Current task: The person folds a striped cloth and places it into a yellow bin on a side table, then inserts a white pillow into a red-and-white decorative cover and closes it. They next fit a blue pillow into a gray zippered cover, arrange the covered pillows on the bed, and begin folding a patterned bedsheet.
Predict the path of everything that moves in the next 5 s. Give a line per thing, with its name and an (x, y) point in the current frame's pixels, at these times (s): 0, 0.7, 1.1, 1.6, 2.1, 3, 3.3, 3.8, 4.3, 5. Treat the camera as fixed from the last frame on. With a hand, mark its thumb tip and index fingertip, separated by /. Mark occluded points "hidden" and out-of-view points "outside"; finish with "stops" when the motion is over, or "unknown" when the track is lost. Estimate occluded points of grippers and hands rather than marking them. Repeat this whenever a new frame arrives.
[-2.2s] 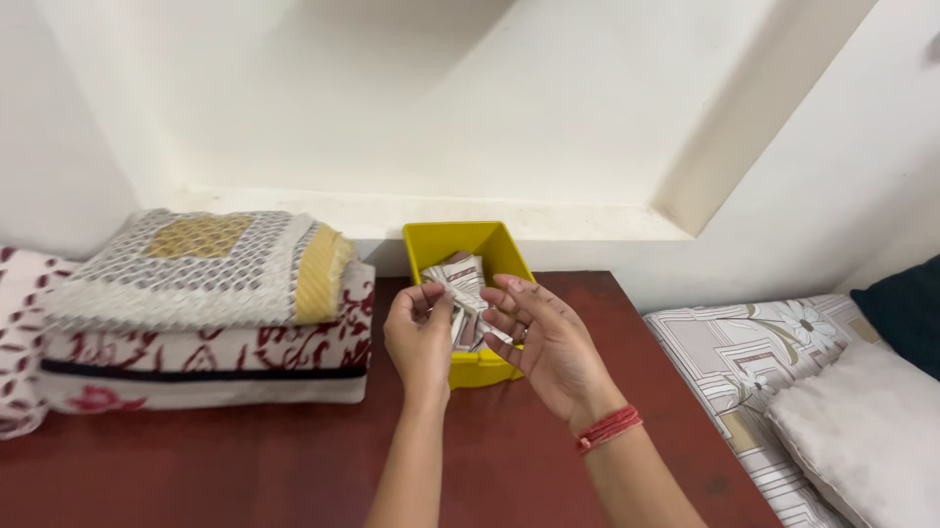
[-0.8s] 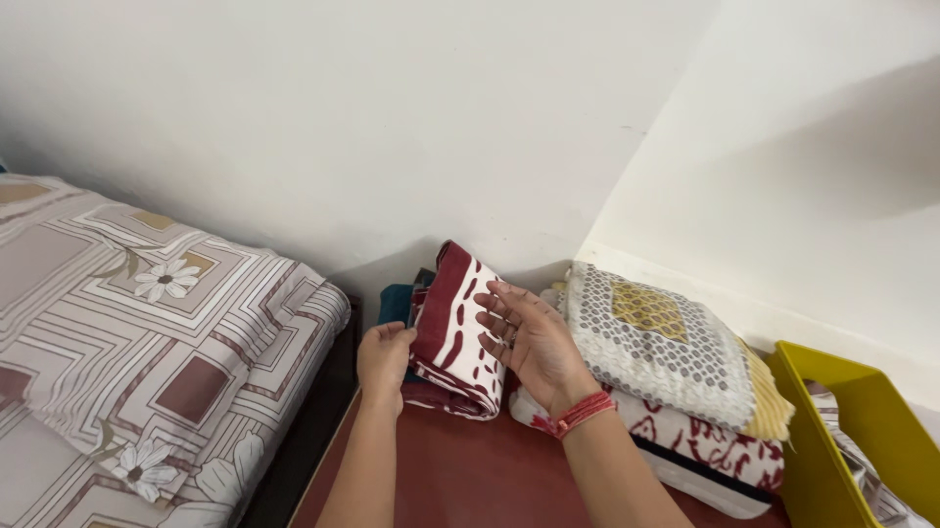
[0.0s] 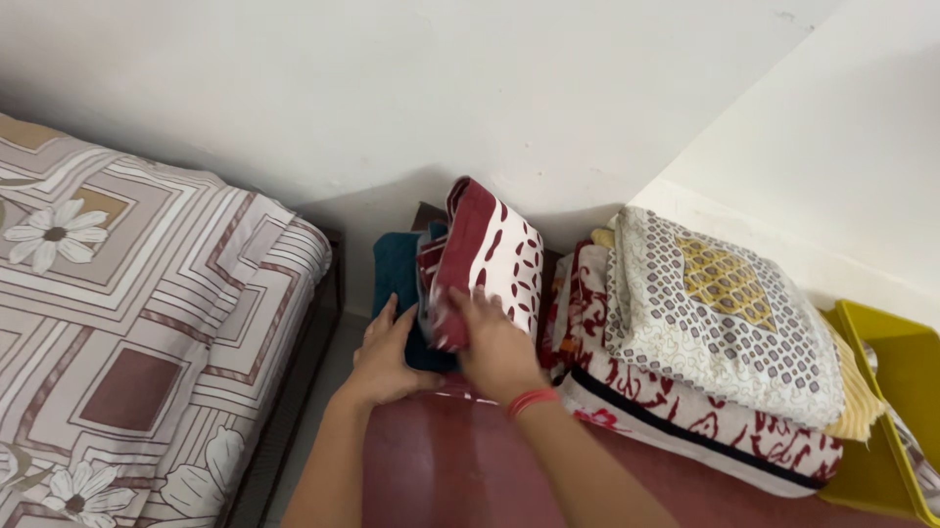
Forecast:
teal quilted cushion cover: (399, 286) (431, 303) (400, 302) (392, 301) (402, 301) (342, 179) (463, 149) (912, 396) outside outside
red-and-white patterned pillow cover: (485, 271) (546, 276) (518, 281) (517, 277) (521, 246) (501, 275) (503, 303) stops
left hand: (434, 387)/(419, 304) (522, 375)/(499, 302) (508, 339)/(485, 328) (478, 299)/(457, 297) (510, 319)/(473, 293) (338, 202)/(354, 172) (433, 185)/(463, 160) outside/(876, 372) outside/(825, 505) (595, 399)/(572, 375)
right hand: (462, 349)/(467, 283) (550, 321)/(548, 314) (576, 311)/(564, 299) (594, 303)/(574, 294) (505, 297)/(555, 263) (501, 311)/(507, 274) (599, 242)/(513, 235) outside/(891, 352) outside (840, 480)/(802, 438)

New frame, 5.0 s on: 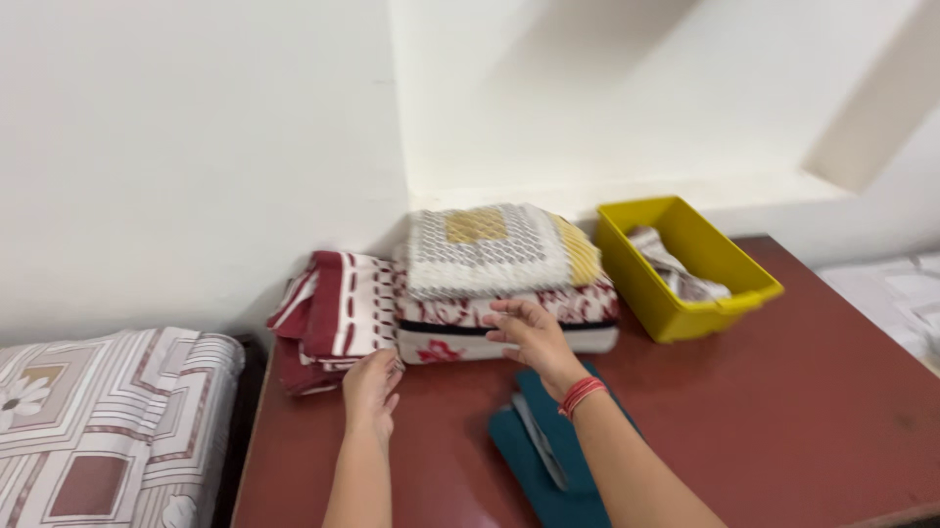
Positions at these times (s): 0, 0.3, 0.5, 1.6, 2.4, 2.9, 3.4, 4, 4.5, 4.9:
red-and-white patterned pillow cover: (335, 315) (335, 315) (338, 320) (216, 278) outside outside outside outside outside outside
left hand: (392, 346)/(389, 344) (307, 354)/(304, 358) (317, 375)/(303, 385) (275, 136)/(287, 139) outside outside outside outside outside outside
right hand: (500, 317)/(493, 308) (392, 308)/(390, 299) (347, 345)/(352, 319) (318, 280)/(343, 222) outside outside outside outside outside outside

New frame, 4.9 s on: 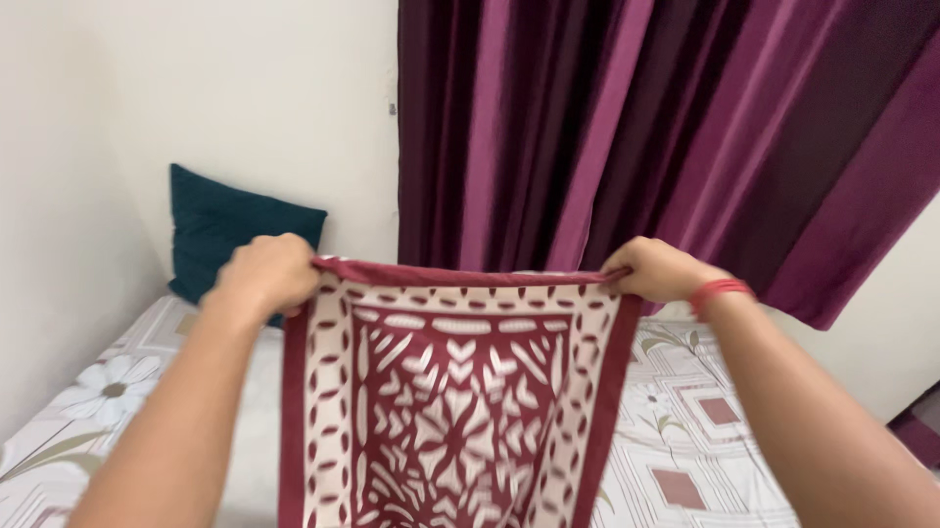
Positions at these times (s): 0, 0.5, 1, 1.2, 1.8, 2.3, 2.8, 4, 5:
red-and-white patterned pillow cover: (455, 411) (475, 212) (577, 454) outside outside stops
white pillow: (250, 447) (250, 447) (250, 447) (250, 447) (250, 447) (250, 447) outside (444, 420) hidden
left hand: (297, 280)/(303, 288) (328, 107)/(329, 82) (359, 415)/(354, 400) outside outside outside outside (318, 428)/(201, 308) outside
right hand: (600, 290)/(594, 278) (666, 112)/(644, 92) (643, 405)/(618, 405) outside (411, 486)/(395, 469) (200, 477)/(198, 474) (244, 444)/(247, 445) (586, 303)/(541, 289) outside

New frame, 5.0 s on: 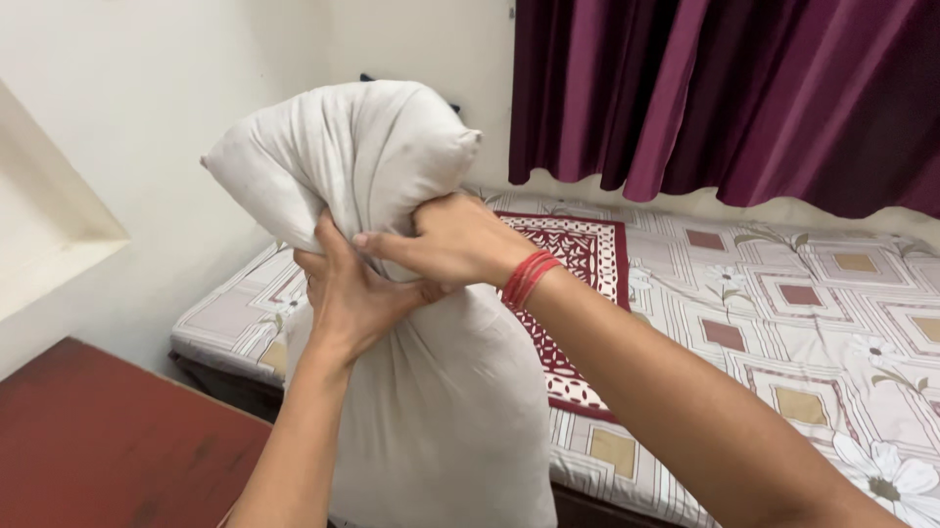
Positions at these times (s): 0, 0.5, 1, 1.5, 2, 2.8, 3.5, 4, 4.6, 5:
red-and-white patterned pillow cover: (576, 286) (576, 286) (576, 286) (578, 290) (561, 287) (591, 255) (579, 270) (556, 267) (509, 261) (519, 260)
white pillow: (411, 308) (383, 354) (474, 348) (513, 367) (517, 397) (514, 432) (556, 419) (534, 420) (515, 406) (528, 406)
left hand: (450, 294)/(316, 213) (394, 289)/(299, 248) (476, 330)/(410, 285) (513, 377)/(464, 334) (512, 423)/(491, 358) (510, 385)/(462, 361) (485, 349)/(469, 349) (488, 327)/(486, 330) (458, 377)/(447, 368) (492, 345)/(492, 340)
right hand: (368, 241)/(440, 269) (361, 302)/(434, 309) (532, 314)/(526, 313) (546, 412)/(547, 410) (543, 361)/(536, 362) (561, 323)/(549, 315) (538, 363)/(547, 366) (512, 354)/(517, 380) (525, 319)/(520, 317) (576, 335)/(585, 335)

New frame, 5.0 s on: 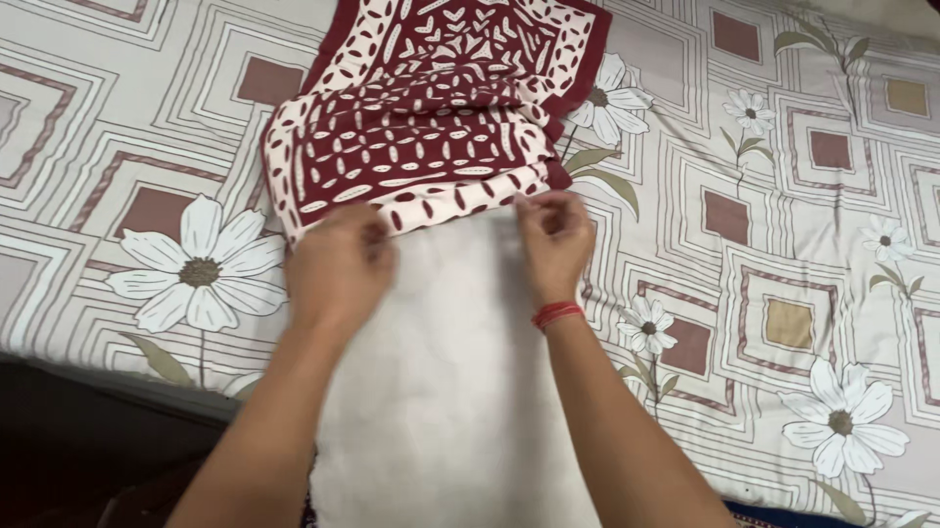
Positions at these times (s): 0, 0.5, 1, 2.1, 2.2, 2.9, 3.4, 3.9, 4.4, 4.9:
red-and-white patterned pillow cover: (433, 117) (415, 129) (429, 110) (443, 125) (440, 121) (440, 77) (377, 124) (369, 126) (378, 132) (402, 130)
white pillow: (441, 345) (419, 331) (417, 322) (460, 331) (457, 323) (463, 297) (410, 338) (403, 331) (427, 320) (447, 327)
left hand: (381, 243)/(382, 231) (545, 264)/(473, 200) (440, 164)/(429, 176) (317, 229)/(318, 224) (308, 213)/(345, 216) (387, 193)/(382, 241) (297, 264)/(275, 262) (532, 247)/(459, 193) (450, 140)/(399, 114) (507, 233)/(483, 204)
right hand: (519, 206)/(531, 204) (512, 191)/(540, 178) (490, 218)/(497, 231) (355, 266)/(417, 241) (358, 242)/(417, 239) (443, 20)/(444, 22) (356, 273)/(360, 242) (511, 183)/(505, 190) (497, 193)/(478, 201) (535, 180)/(534, 178)

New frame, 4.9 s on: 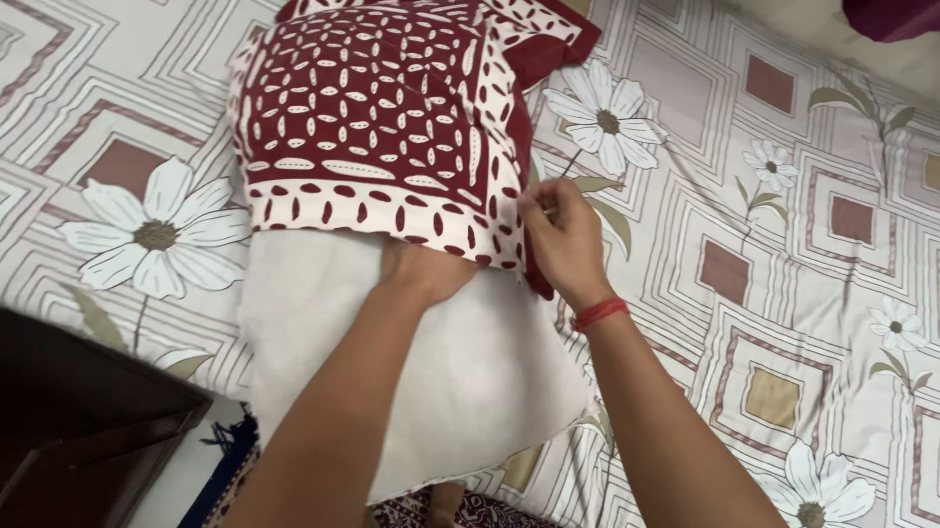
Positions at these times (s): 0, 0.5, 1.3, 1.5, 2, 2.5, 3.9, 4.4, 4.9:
red-and-white patterned pillow cover: (389, 125) (407, 129) (374, 40) (324, 60) (325, 117) (322, 119) (365, 123) (335, 77) (141, 11)
white pillow: (404, 337) (402, 344) (369, 297) (369, 292) (326, 349) (292, 338) (369, 348) (393, 313) (318, 272)
left hand: (484, 250)/(467, 216) (253, 227)/(261, 223) (308, 130)/(317, 167) (303, 246)/(305, 223) (210, 282)/(175, 224) (455, 301)/(380, 222) (234, 252)/(228, 253) (291, 172)/(323, 167) (198, 221)/(186, 171)
right hand: (520, 200)/(522, 198) (293, 278)/(359, 281) (406, 86)/(413, 102) (347, 34)/(356, 36) (306, 262)/(293, 244) (459, 209)/(461, 208) (290, 305)/(349, 316) (381, 200)/(400, 218) (294, 83)/(280, 96)

